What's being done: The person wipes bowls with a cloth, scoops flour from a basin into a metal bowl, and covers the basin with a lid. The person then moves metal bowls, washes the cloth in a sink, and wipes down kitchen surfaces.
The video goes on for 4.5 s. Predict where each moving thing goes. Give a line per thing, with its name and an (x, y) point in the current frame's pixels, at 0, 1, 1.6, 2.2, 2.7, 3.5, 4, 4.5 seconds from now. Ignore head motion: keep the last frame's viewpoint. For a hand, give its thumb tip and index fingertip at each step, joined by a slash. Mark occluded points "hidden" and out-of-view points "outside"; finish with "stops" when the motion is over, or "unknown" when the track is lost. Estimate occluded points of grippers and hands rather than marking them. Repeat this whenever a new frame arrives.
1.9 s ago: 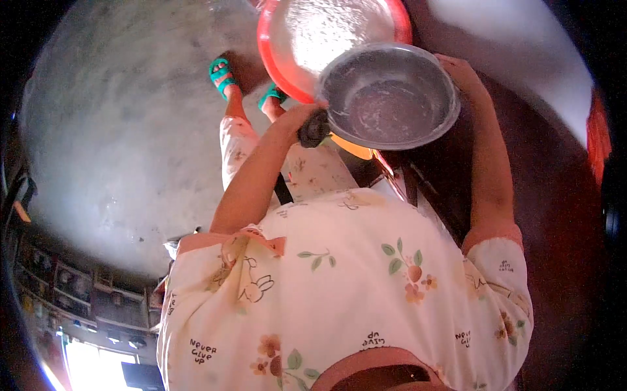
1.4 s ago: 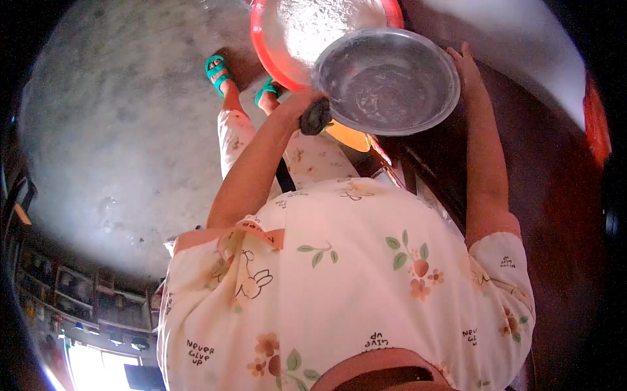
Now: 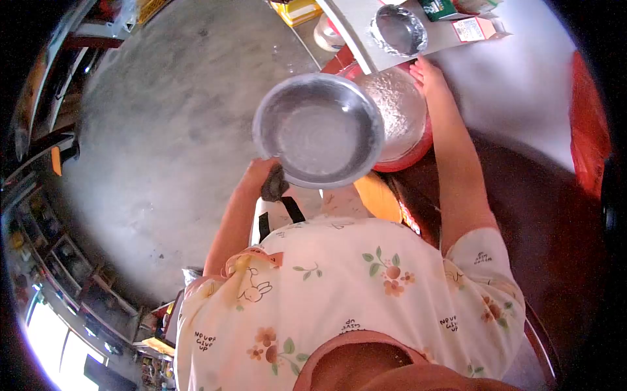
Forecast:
large steel mixing bowl: (318, 130) (192, 64) (68, 90) (45, 86) (47, 67) (54, 59) hidden hidden
gray and green cloth: (274, 183) (194, 127) (70, 123) (44, 103) (42, 85) (50, 75) (53, 75) (92, 44)
green plastic scoop: hidden hidden hidden hidden hidden hidden (76, 25) (113, 9)
left hand: (280, 166)/(280, 168) (178, 112)/(186, 110) (59, 124)/(65, 119) (37, 108)/(40, 103) unknown
right hand: (418, 54)/(414, 62) (352, 67)/(351, 72) (155, 14)/(157, 17) (70, 30)/(71, 32) unknown

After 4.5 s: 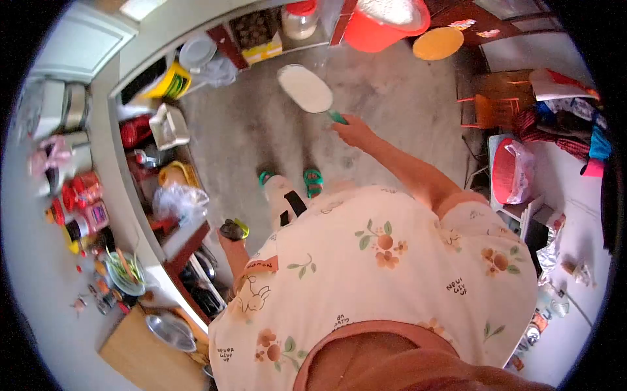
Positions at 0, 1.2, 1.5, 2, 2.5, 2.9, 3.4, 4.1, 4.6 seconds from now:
gray and green cloth: (234, 230) (398, 112) (415, 103) (445, 127) (449, 105) (447, 111) (445, 107) (444, 109) (440, 116)
green plastic scoop: (307, 89) (385, 9) (394, 9) (378, 0) (386, 15) (366, 1) outside (376, 13) (387, 18)
left hand: (218, 226)/(228, 223) (382, 108)/(389, 106) (401, 98)/(404, 98) (433, 128)/(437, 125) (439, 106)/(441, 105) (436, 113)/(438, 112) (434, 109)/(436, 108) (433, 109)/(434, 109) (429, 117)/(432, 116)
right hand: (331, 129)/(336, 134) (394, 17)/(396, 21) (402, 19)/(405, 21) (393, 11)/(389, 7) (405, 18)/(395, 14) (386, 7)/(377, 2) (383, 2)/outside (396, 14)/(387, 9) (406, 14)/(397, 11)

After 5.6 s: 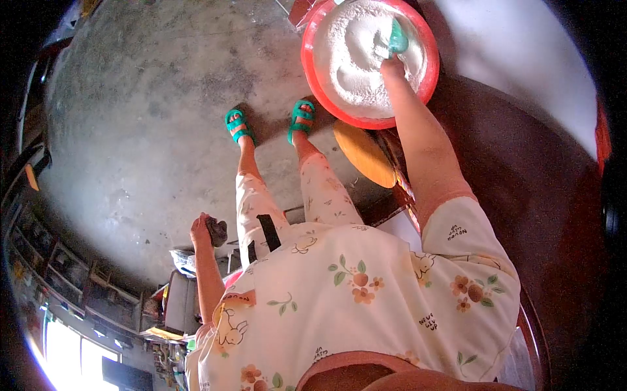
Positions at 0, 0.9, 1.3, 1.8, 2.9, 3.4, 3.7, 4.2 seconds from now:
gray and green cloth: (217, 231) (216, 229) (214, 228) (229, 197) (410, 59) (391, 125) (388, 137) (385, 117)
green plastic scoop: (397, 37) (402, 91) (393, 66) (385, 56) (385, 55) (385, 55) (385, 55) (389, 60)
small flour-dusted metal bowl: hidden hidden hidden hidden hidden outside (401, 57) (333, 78)
left hand: (202, 214)/(208, 216) (201, 210)/(208, 213) (201, 209)/(207, 212) (215, 182)/(221, 184) (348, 3)/outside outside (383, 63)/(373, 55) (319, 90)/(311, 81)
right hand: (384, 59)/(388, 56) (411, 130)/(412, 110) (383, 96)/(392, 84) (376, 90)/(388, 79) (420, 51)/(416, 46) (394, 121)/(394, 111) (400, 116)/(392, 117) (388, 103)/(383, 104)

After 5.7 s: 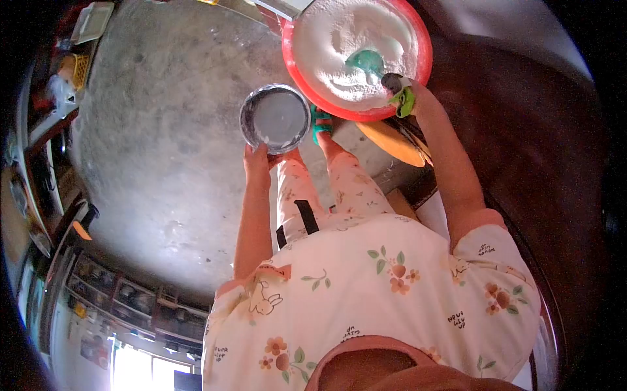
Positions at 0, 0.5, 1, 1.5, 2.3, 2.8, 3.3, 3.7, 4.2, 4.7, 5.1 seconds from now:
gray and green cloth: (399, 94) (377, 73) (386, 68) (379, 56) (385, 119) (400, 95) (393, 95) (375, 90) (418, 106) (406, 110) (399, 119)
green plastic scoop: (366, 64) (356, 57) (358, 54) (355, 45) (362, 54) (370, 45) (385, 48) (356, 36) (359, 64) (382, 55) (394, 61)
small flour-dusted metal bowl: (275, 119) (273, 126) (273, 128) (273, 128) (279, 126) (277, 124) (277, 123) (272, 123) (270, 124) (287, 108) (343, 44)
left hand: (266, 142)/(263, 136) (264, 148)/(261, 144) (263, 151)/(262, 146) (265, 151)/(263, 146) (269, 152)/(267, 144) (267, 147)/(266, 143) (267, 141)/(266, 140) (263, 146)/(260, 140) (262, 146)/(261, 142) (270, 130)/(264, 124) (331, 57)/(312, 42)
right hand: (398, 76)/(392, 78) (372, 57)/(362, 63) (377, 50)/(368, 57) (368, 39)/(361, 45) (367, 95)/(368, 80) (396, 73)/(391, 56) (394, 73)/(393, 63) (370, 63)/(373, 45) (387, 97)/(377, 77) (401, 82)/(400, 65) (407, 98)/(406, 80)

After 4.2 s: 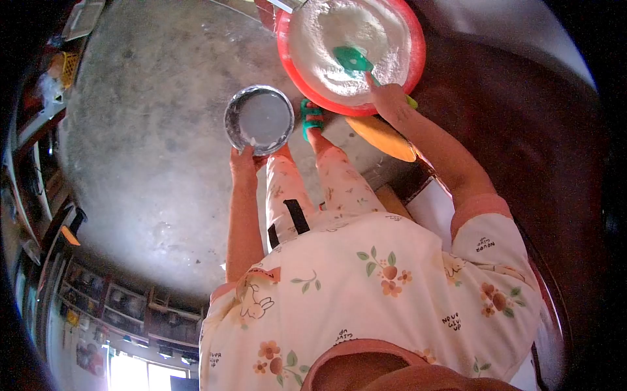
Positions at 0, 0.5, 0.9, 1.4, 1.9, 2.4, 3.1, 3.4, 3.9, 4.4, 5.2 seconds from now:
gray and green cloth: (410, 102) (398, 106) (392, 115) (398, 135) (399, 136) (399, 132) (367, 91) (360, 99) (321, 117) outside (278, 94)
green plastic scoop: (352, 60) (374, 52) (391, 57) (411, 63) (413, 63) (416, 60) (396, 26) (387, 26) (368, 41) stops
small flour-dusted metal bowl: (260, 120) (277, 104) (337, 39) (355, 32) (359, 30) (357, 30) (351, 31) stops
left hand: (252, 144)/(250, 139) (260, 127)/(254, 121) (324, 52)/(305, 36) (354, 44)/(335, 13) (365, 56)/(380, 20) (365, 53)/(378, 17) (342, 96)/(335, 68) (335, 116)/(328, 99) (316, 111)/(304, 101) (268, 161)/(270, 157) (253, 185)/(255, 180)
right hand: (380, 93)/(370, 73) (393, 78)/(392, 61) (400, 94)/(398, 76) (406, 112)/(409, 94) (407, 116)/(409, 98) (407, 112)/(411, 97) (378, 66)/(369, 71) (364, 74)/(359, 80) (327, 103)/(321, 107) outside (278, 95)/(277, 91)

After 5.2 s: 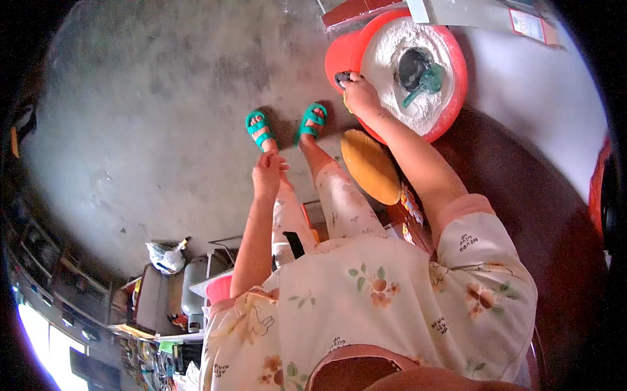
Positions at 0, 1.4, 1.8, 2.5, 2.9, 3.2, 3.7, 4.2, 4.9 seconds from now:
gray and green cloth: (345, 82) (290, 171) (285, 179) (260, 197) (260, 200) (264, 193) (265, 186) (302, 173) (487, 34)
round bamboo lid: (370, 167) (363, 161) (350, 169) (398, 99) (408, 86) (405, 89) (403, 92) (422, 98) (422, 98)
left hand: (276, 155)/(277, 151) (294, 168)/(291, 164) (289, 180)/(283, 170) (263, 198)/(258, 192) (264, 200)/(258, 192) (267, 193)/(261, 188) (267, 186)/(263, 180) (306, 172)/(301, 164) (311, 116)/(315, 111)
right hand: (346, 83)/(344, 79) (385, 154)/(385, 152) (395, 189)/(396, 182) (407, 168)/(406, 167) (405, 144)/(403, 143) (407, 143)/(404, 140) (402, 145)/(397, 143) (381, 164)/(377, 158) (482, 33)/(490, 26)

